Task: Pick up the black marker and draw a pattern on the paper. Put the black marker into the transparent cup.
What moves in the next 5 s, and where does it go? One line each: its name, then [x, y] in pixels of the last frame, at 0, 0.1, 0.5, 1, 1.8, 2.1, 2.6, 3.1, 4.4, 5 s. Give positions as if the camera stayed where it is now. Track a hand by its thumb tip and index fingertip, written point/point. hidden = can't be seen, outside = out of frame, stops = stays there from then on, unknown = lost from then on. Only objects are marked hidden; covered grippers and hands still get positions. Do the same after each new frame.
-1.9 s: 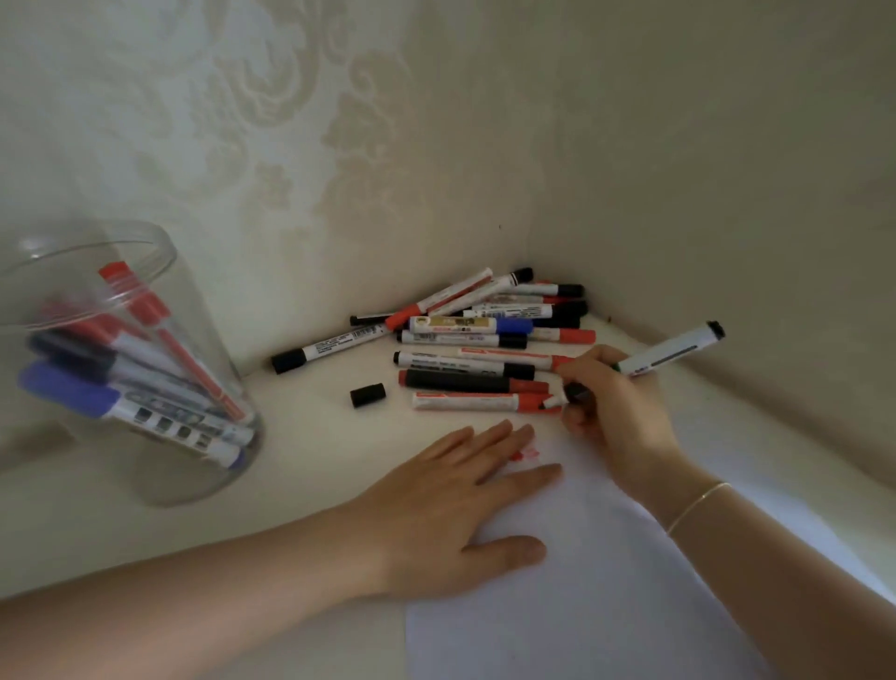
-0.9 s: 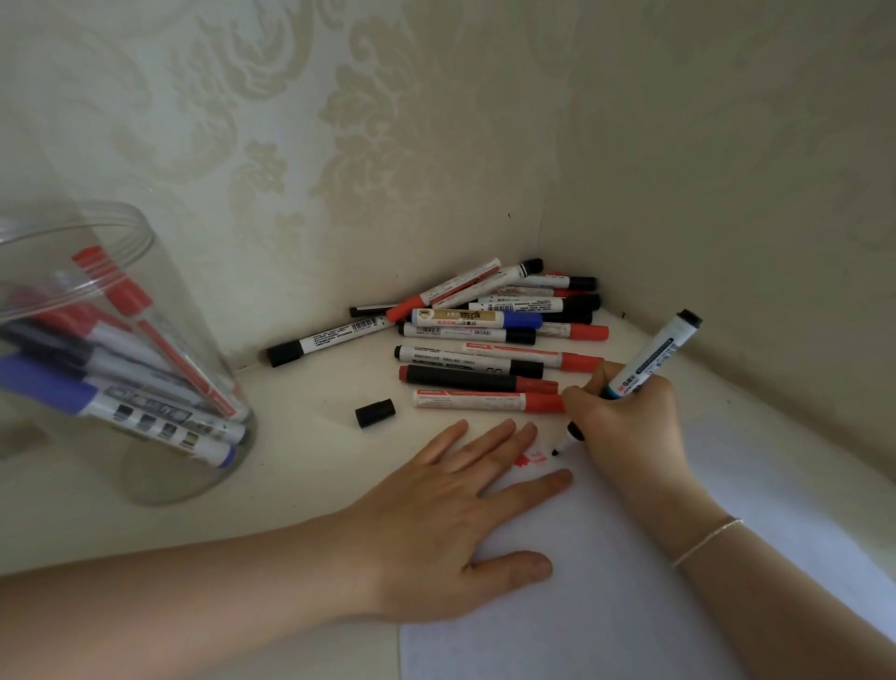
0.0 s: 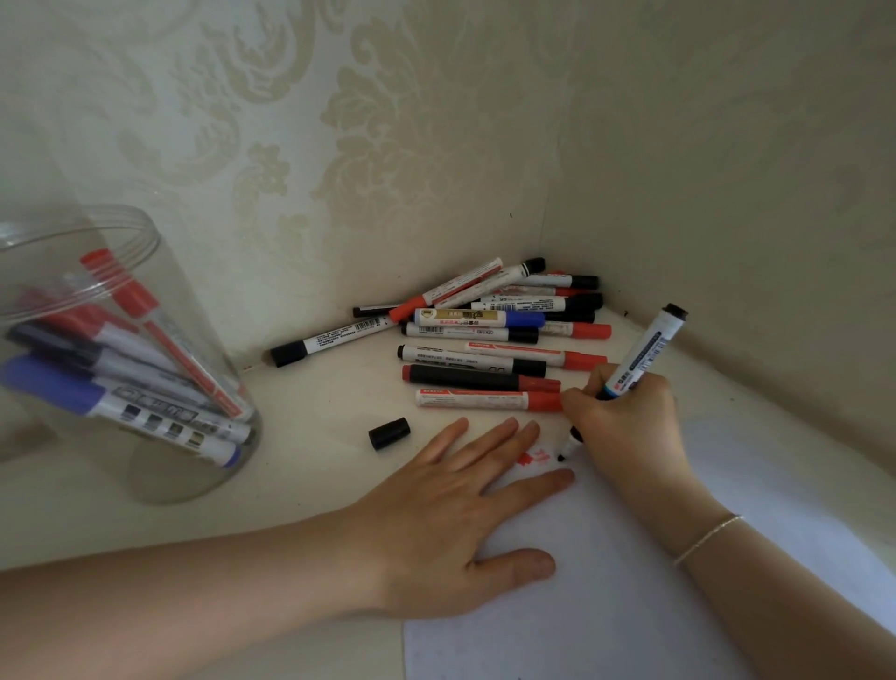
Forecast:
white marker with black grip: [624, 380] [631, 378] [624, 378] [662, 355] [557, 342] [540, 345] [531, 213] outside hidden hidden
small black marker cap: [389, 433] [389, 433] [389, 433] [403, 419] [428, 394] [430, 380] hidden hidden hidden hidden
white whiteboard marker with black print: [333, 338] [333, 338] [333, 338] [333, 338] [333, 338] [333, 338] [333, 338] [333, 338] [313, 184] [374, 136]
left hand: [555, 556]/[584, 463] [554, 558]/[584, 464] [554, 558]/[584, 463] [456, 433]/[455, 398] [440, 410]/[434, 393] [459, 389]/[453, 387] [406, 199]/[410, 291] outside [263, 119]/[243, 23] [336, 193]/[338, 208]
right hand: [574, 393]/[590, 411] [576, 391]/[583, 403] [576, 394]/[593, 409] [572, 341]/[584, 361] [499, 339]/[496, 337] [480, 331]/[491, 342] [408, 210]/[446, 225] [332, 300]/[314, 288] [300, 135]/[284, 119] [259, 118]/[305, 179]

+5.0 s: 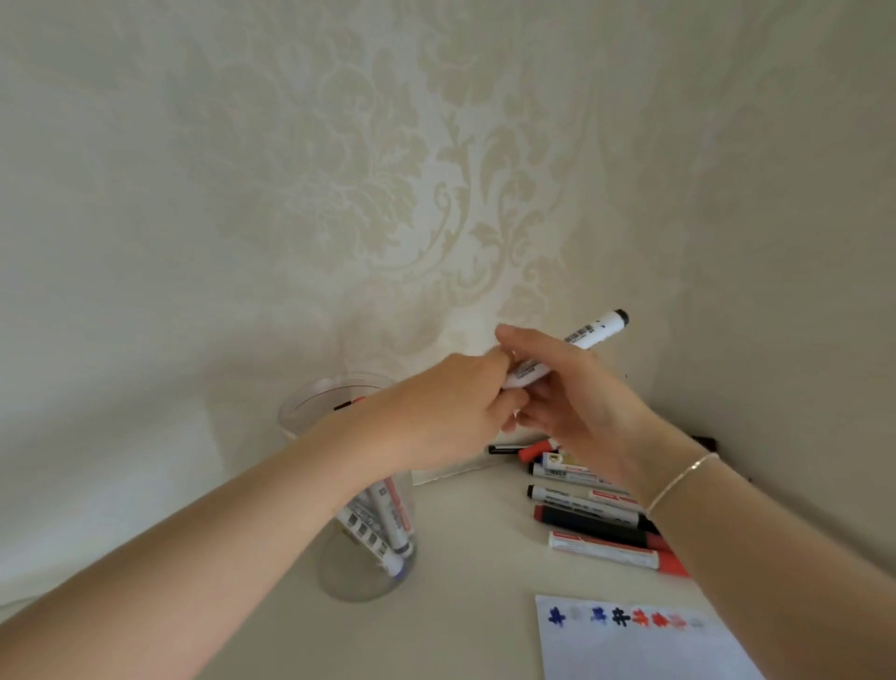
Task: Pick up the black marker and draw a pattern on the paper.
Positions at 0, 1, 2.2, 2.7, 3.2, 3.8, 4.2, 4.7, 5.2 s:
white whiteboard marker with black print: [560, 352] [800, 551] [786, 558] [788, 558] [785, 557] [784, 554] [795, 558] [747, 546] [721, 562]
wide black marker cap: hidden hidden [597, 550] [597, 550] [597, 550] [597, 550] [597, 553] [624, 549] [641, 560]
left hand: [527, 382]/[523, 389] [734, 673]/[693, 574] outside/[713, 571] outside/[711, 570] outside/[709, 571] outside/[716, 576] [590, 573]/[597, 545] [640, 560]/[627, 534] [660, 570]/[653, 542]
right hand: [493, 342]/[517, 379] [722, 541]/[742, 562] [721, 566]/[737, 587] [720, 564]/[748, 584] [717, 564]/[734, 580] [724, 567]/[750, 583] [744, 523]/[738, 529] [754, 523]/[738, 533] [728, 524]/[743, 550]

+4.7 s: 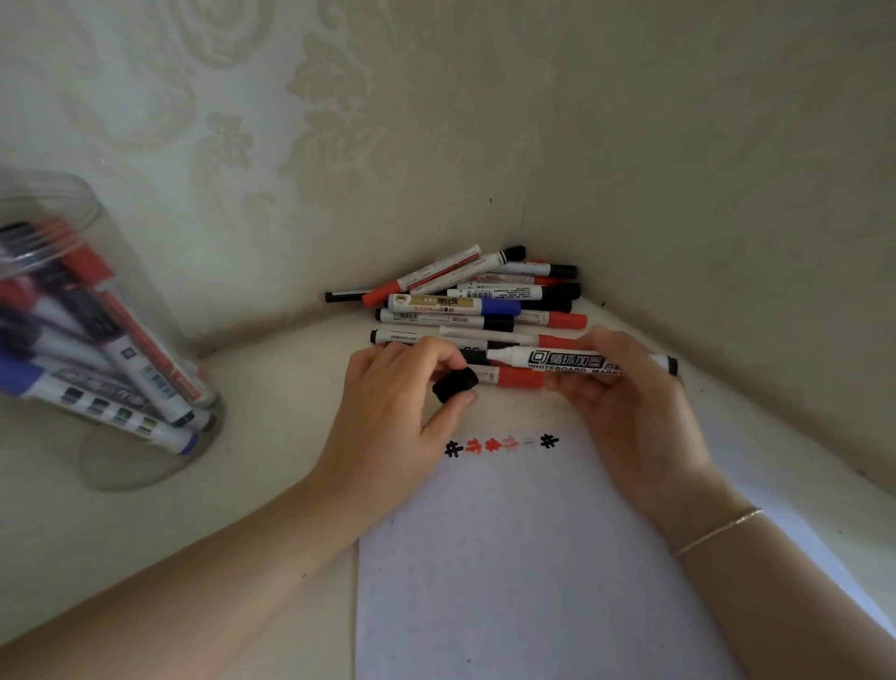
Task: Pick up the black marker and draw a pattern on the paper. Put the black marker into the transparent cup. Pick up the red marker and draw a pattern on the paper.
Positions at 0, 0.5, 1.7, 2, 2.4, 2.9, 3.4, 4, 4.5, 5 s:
white whiteboard marker with black print: [577, 362] [552, 383] [518, 382] [399, 243] outside [146, 280] [125, 333] stops
white and red marker: [484, 376] [484, 376] [484, 376] [484, 376] [362, 349] [183, 133] [299, 169] [390, 160] [631, 329] [673, 370]
bright red marker cap: hidden hidden hidden hidden hidden hidden hidden hidden [459, 424] [477, 398]
left hand: [474, 393]/[464, 368] [488, 400]/[486, 373] [488, 369]/[479, 370] [397, 198]/[349, 152] outside [57, 134]/[57, 154] [348, 238]/[314, 265] [387, 247]/[401, 279] [541, 438]/[513, 385] [570, 484]/[534, 405]
right hand: [586, 337]/[571, 351] [566, 344]/[575, 368] [557, 325]/[561, 388] [476, 319]/[488, 314] [392, 348]/[380, 320] [269, 123]/[267, 98] [354, 164]/[350, 166] [357, 205]/[392, 227] [544, 336]/[574, 334] [599, 374]/[619, 391]

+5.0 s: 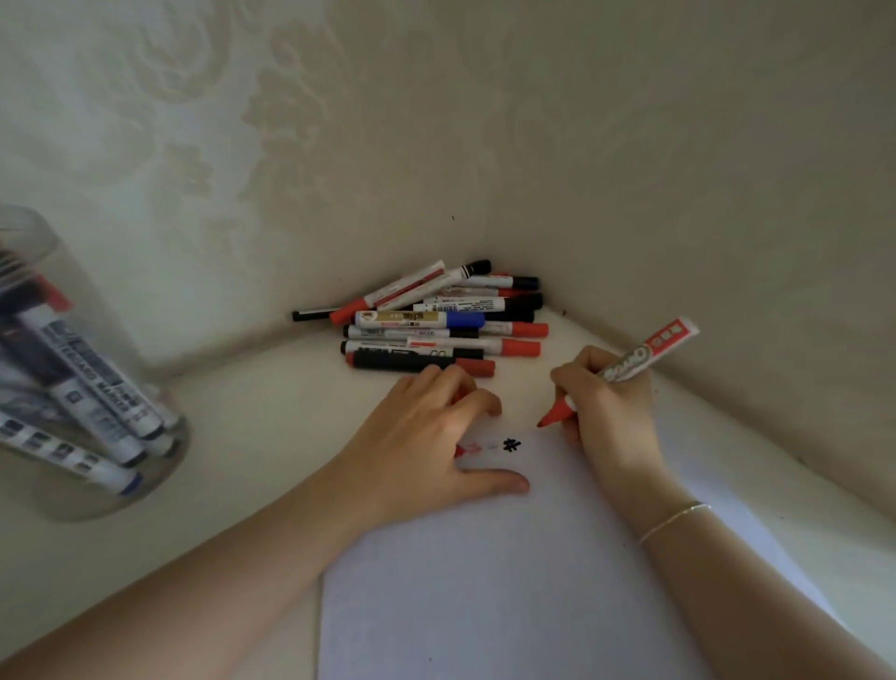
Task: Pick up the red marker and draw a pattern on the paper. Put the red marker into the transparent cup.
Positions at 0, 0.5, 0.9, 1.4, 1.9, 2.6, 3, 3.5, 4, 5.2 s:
white and red marker: [620, 372] [609, 372] [597, 373] [591, 372] [597, 372] [591, 375] [603, 373] [561, 378] [540, 385] [459, 354]
bright red marker cap: [428, 406] [445, 381] [445, 381] [445, 381] [445, 381] [445, 381] [440, 391] [451, 385] [463, 389] hidden
left hand: [532, 486]/[499, 412] [547, 512]/[519, 449] [544, 512]/[529, 395] [546, 511]/[528, 393] [546, 510]/[528, 393] [551, 513]/[529, 396] [426, 402]/[445, 374] [456, 400]/[461, 379] [490, 410]/[492, 384] [465, 346]/[448, 330]
right hand: [559, 379]/[576, 394] [556, 384]/[578, 401] [546, 387]/[564, 398] [549, 390]/[567, 399] [548, 391]/[564, 401] [550, 391]/[571, 400] [554, 347]/[554, 357] [547, 348]/[549, 383] [520, 365]/[524, 386] [523, 329]/[514, 383]

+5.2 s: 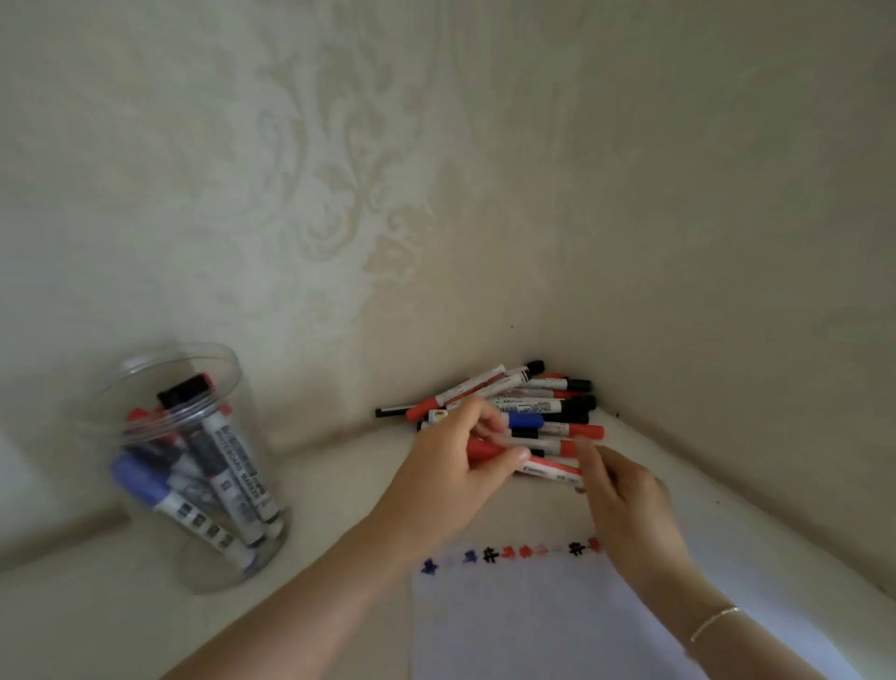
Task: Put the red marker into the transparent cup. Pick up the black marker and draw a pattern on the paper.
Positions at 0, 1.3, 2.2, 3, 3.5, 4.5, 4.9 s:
white and red marker: [529, 464] [322, 388] [411, 409] stops
black-barrelled marker with red ends: hidden hidden [476, 454] [588, 362] [595, 385] [669, 479] [665, 479]
transparent plastic cup: [199, 467] [292, 451] [371, 421] stops
left hand: [530, 452]/[514, 437] [334, 361]/[346, 364] [455, 285]/[463, 291] [573, 387]/[558, 405] [586, 412]/[574, 418] [602, 586]/[604, 530] [603, 588]/[603, 528]
right hand: [578, 435]/[571, 484] [286, 470]/[310, 362] [490, 457]/[476, 423] [537, 351]/[551, 361] [548, 372]/[569, 390] [615, 483]/[640, 499] [612, 483]/[635, 499]

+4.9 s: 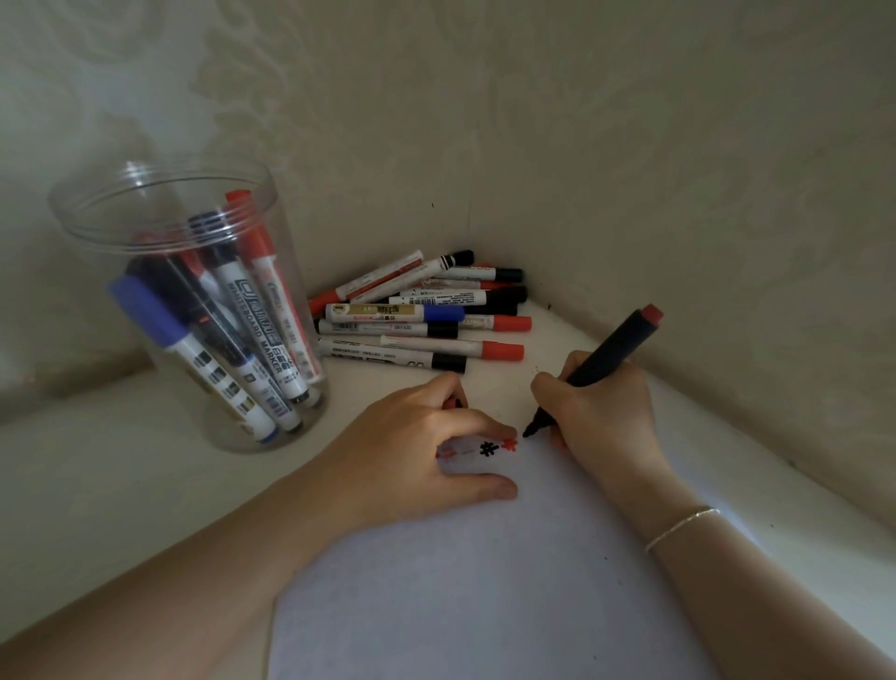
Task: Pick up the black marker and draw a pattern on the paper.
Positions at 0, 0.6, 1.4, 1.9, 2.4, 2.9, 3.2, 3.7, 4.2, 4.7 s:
black-barrelled marker with red ends: [595, 369] [595, 368] [595, 371] [610, 365] [566, 377] [534, 387] [527, 390] [519, 394] [511, 399] [485, 321]
dark red marker cap: [452, 401] [453, 401] [452, 401] [448, 391] [449, 399] [450, 409] [450, 416] [446, 415] [442, 420] [442, 311]
left hand: [517, 493]/[524, 429] [518, 492]/[524, 430] [521, 496]/[527, 432] [468, 415]/[486, 369] [465, 406]/[476, 356] [472, 416]/[487, 369] [489, 422]/[489, 387] [498, 422]/[491, 400] [502, 432]/[482, 415] [499, 330]/[451, 289]
right hand: [538, 380]/[562, 396] [548, 388]/[569, 397] [543, 388]/[572, 400] [561, 338]/[554, 347] [537, 349]/[550, 371] [553, 344]/[522, 380] [556, 339]/[567, 355] [550, 349]/[543, 344] [521, 358]/[524, 378] [503, 296]/[497, 320]

